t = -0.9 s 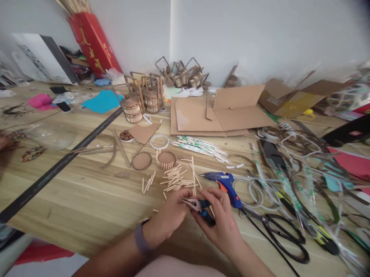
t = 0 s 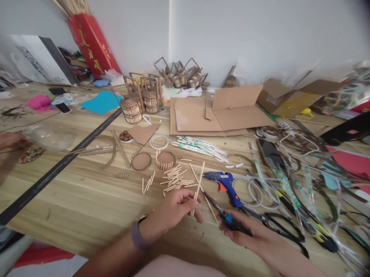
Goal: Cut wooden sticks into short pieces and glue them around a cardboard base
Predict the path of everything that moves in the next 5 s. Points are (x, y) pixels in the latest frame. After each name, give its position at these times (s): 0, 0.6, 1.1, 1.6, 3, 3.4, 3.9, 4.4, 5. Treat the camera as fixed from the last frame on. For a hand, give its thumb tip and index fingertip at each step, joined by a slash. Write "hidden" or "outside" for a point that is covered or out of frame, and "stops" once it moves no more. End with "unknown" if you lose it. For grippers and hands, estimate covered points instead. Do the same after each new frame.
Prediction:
blue and black needle-nose pliers: (224, 217) (213, 215) (213, 216) (213, 215) (213, 207) (209, 195) (203, 196) (212, 194) (203, 204)
thin wooden stick: (198, 188) (208, 198) (208, 198) (208, 198) (204, 180) (202, 199) (198, 201) (208, 196) (197, 203)
short wooden stick piece: (193, 208) (200, 212) (200, 212) (200, 211) (195, 193) (193, 193) (192, 192) (191, 191) hidden
left hand: (202, 201)/(202, 205) (211, 215)/(211, 224) (210, 216)/(212, 227) (210, 215)/(211, 227) (196, 192)/(197, 205) (196, 202)/(200, 209) (186, 204)/(190, 209) (191, 193)/(191, 205) (205, 203)/(199, 221)
right hand: (226, 231)/(216, 222) (216, 232)/(205, 224) (217, 235)/(207, 227) (217, 235)/(205, 227) (210, 222)/(203, 214) (208, 200)/(204, 191) (204, 198)/(203, 197) (207, 196)/(204, 191) (203, 211)/(194, 186)

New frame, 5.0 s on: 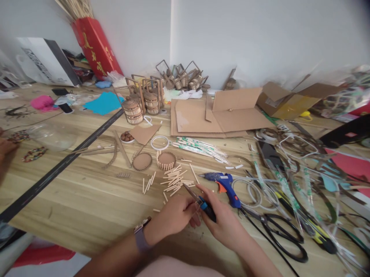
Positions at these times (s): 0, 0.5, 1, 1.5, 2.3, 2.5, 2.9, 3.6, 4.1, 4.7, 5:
blue and black needle-nose pliers: (202, 204) (204, 200) (201, 200) (201, 199) (227, 218) (220, 217) (214, 213) (215, 214) (212, 213) (209, 208) (219, 198)
thin wooden stick: (197, 203) (195, 188) (199, 188) (202, 188) (202, 191) (205, 196) (208, 200) (209, 201) (207, 200) (205, 195) (200, 184)
short wooden stick piece: hidden hidden hidden hidden (197, 198) (200, 202) (201, 206) (202, 207) (200, 205) (197, 199) (193, 189)
left hand: (204, 203)/(199, 221) (201, 190)/(200, 204) (206, 198)/(209, 200) (208, 200)/(210, 204) (205, 200)/(201, 207) (209, 206)/(205, 211) (211, 212)/(210, 219) (210, 211)/(209, 221) (208, 206)/(202, 219) (204, 199)/(201, 214) (197, 191)/(197, 204)
right hand: (203, 212)/(194, 186) (196, 205)/(199, 181) (196, 206)/(197, 182) (197, 210)/(197, 184) (225, 228)/(219, 224) (219, 226)/(210, 215) (213, 225)/(203, 216) (210, 228)/(204, 222) (208, 227)/(201, 217) (206, 219)/(199, 210) (212, 205)/(208, 202)

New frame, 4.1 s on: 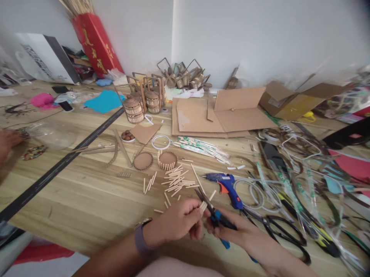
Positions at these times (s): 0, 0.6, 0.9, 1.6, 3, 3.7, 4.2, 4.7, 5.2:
blue and black needle-nose pliers: (214, 215) (211, 210) (221, 199) (206, 197) (209, 192) (209, 194) (212, 190) (216, 190) (210, 196)
thin wooden stick: (209, 202) (207, 196) (202, 185) (199, 200) hidden hidden hidden hidden hidden
thin wooden stick: (201, 186) (201, 186) (201, 186) (201, 186) (201, 186) (200, 182) (205, 185) (206, 187) (193, 179)
short wooden stick piece: (202, 206) (199, 200) (195, 190) hidden (194, 192) hidden hidden (204, 213) (195, 201)
left hand: (210, 207)/(204, 221) (206, 201)/(203, 216) (199, 192)/(199, 205) (192, 203)/(191, 208) (197, 195)/(193, 207) (184, 186)/(188, 185) (190, 190)/(193, 196) (214, 209)/(209, 222) (202, 192)/(199, 204)
right hand: (211, 228)/(203, 218) (208, 220)/(201, 211) (214, 206)/(210, 203) (207, 199)/(205, 195) (207, 197)/(207, 190) (213, 200)/(210, 197) (210, 195)/(206, 195) (201, 192)/(202, 189) (197, 207)/(201, 193)

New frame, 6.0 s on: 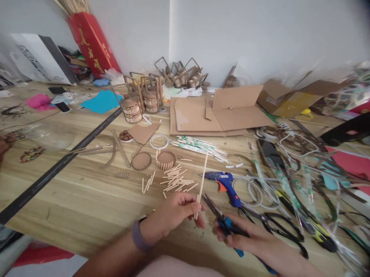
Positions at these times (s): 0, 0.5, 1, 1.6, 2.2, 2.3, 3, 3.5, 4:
blue and black needle-nose pliers: (223, 221) (213, 218) (214, 218) (213, 216) (210, 213) (210, 212) (210, 212) (209, 209) (210, 193)
thin wooden stick: (202, 183) (212, 194) (213, 194) (216, 191) (214, 190) (214, 190) (212, 189) (213, 185) (217, 180)
short wooden stick piece: (197, 208) (200, 214) (200, 214) (201, 210) (200, 205) (200, 205) (199, 204) (198, 201) hidden
left hand: (205, 204)/(203, 213) (210, 217)/(210, 232) (211, 217)/(211, 232) (208, 215)/(207, 227) (204, 203)/(199, 220) (204, 203)/(196, 222) (203, 202)/(200, 218) (201, 198)/(200, 213) (197, 200)/(197, 211)
right hand: (224, 237)/(215, 230) (215, 237)/(206, 230) (217, 239)/(204, 230) (210, 230)/(206, 228) (210, 230)/(204, 224) (211, 230)/(206, 226) (210, 229)/(202, 219) (208, 224)/(202, 218) (207, 196)/(203, 188)

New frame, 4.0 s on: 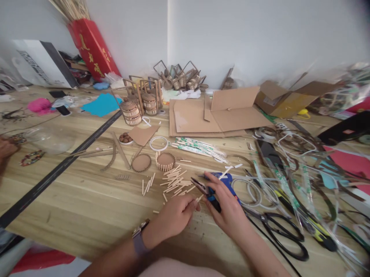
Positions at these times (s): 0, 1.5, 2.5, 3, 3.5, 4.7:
blue and black needle-nose pliers: (209, 193) (208, 200) (204, 202) (203, 206) (225, 220) (214, 220)
thin wooden stick: (217, 181) (217, 189) (198, 180) (201, 180) (200, 185) (212, 200)
short wooden stick piece: hidden hidden hidden hidden (195, 199) (202, 214)
left hand: (197, 200)/(197, 212) (204, 199)/(202, 211) (205, 200)/(203, 210) (206, 204)/(205, 210) (203, 201)/(201, 207) (211, 222)/(209, 228)
right hand: (207, 197)/(203, 189) (202, 202)/(197, 192) (197, 207)/(197, 193) (196, 212)/(193, 192) (221, 230)/(216, 227) (213, 234)/(207, 227)

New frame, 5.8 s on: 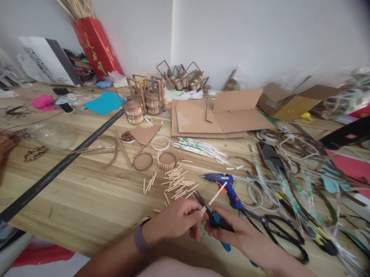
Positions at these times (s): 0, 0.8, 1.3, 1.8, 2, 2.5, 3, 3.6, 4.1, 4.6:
blue and black needle-nose pliers: (213, 218) (217, 210) (209, 193) (208, 195) (207, 195) (218, 196) (201, 203) (203, 205) (203, 202) (199, 202)
thin wooden stick: (213, 199) (202, 179) (204, 198) (202, 199) (202, 199) (210, 200) (214, 188) (209, 189) (199, 196) hidden
short wooden stick piece: (202, 211) (194, 191) hidden hidden hidden (194, 189) hidden hidden hidden hidden
left hand: (208, 214)/(204, 230) (198, 193)/(197, 204) (196, 205)/(195, 217) (190, 204)/(189, 208) (190, 204)/(190, 210) (198, 190)/(195, 204) (203, 199)/(206, 203) (204, 205)/(206, 214) (208, 206)/(206, 223) (207, 203)/(208, 204)
right hand: (210, 231)/(205, 225) (212, 219)/(206, 213) (204, 197)/(202, 186) (208, 197)/(203, 189) (207, 197)/(202, 190) (210, 201)/(207, 191) (201, 208)/(198, 189) (202, 213)/(197, 185) (199, 216)/(197, 180) (196, 210)/(194, 189)

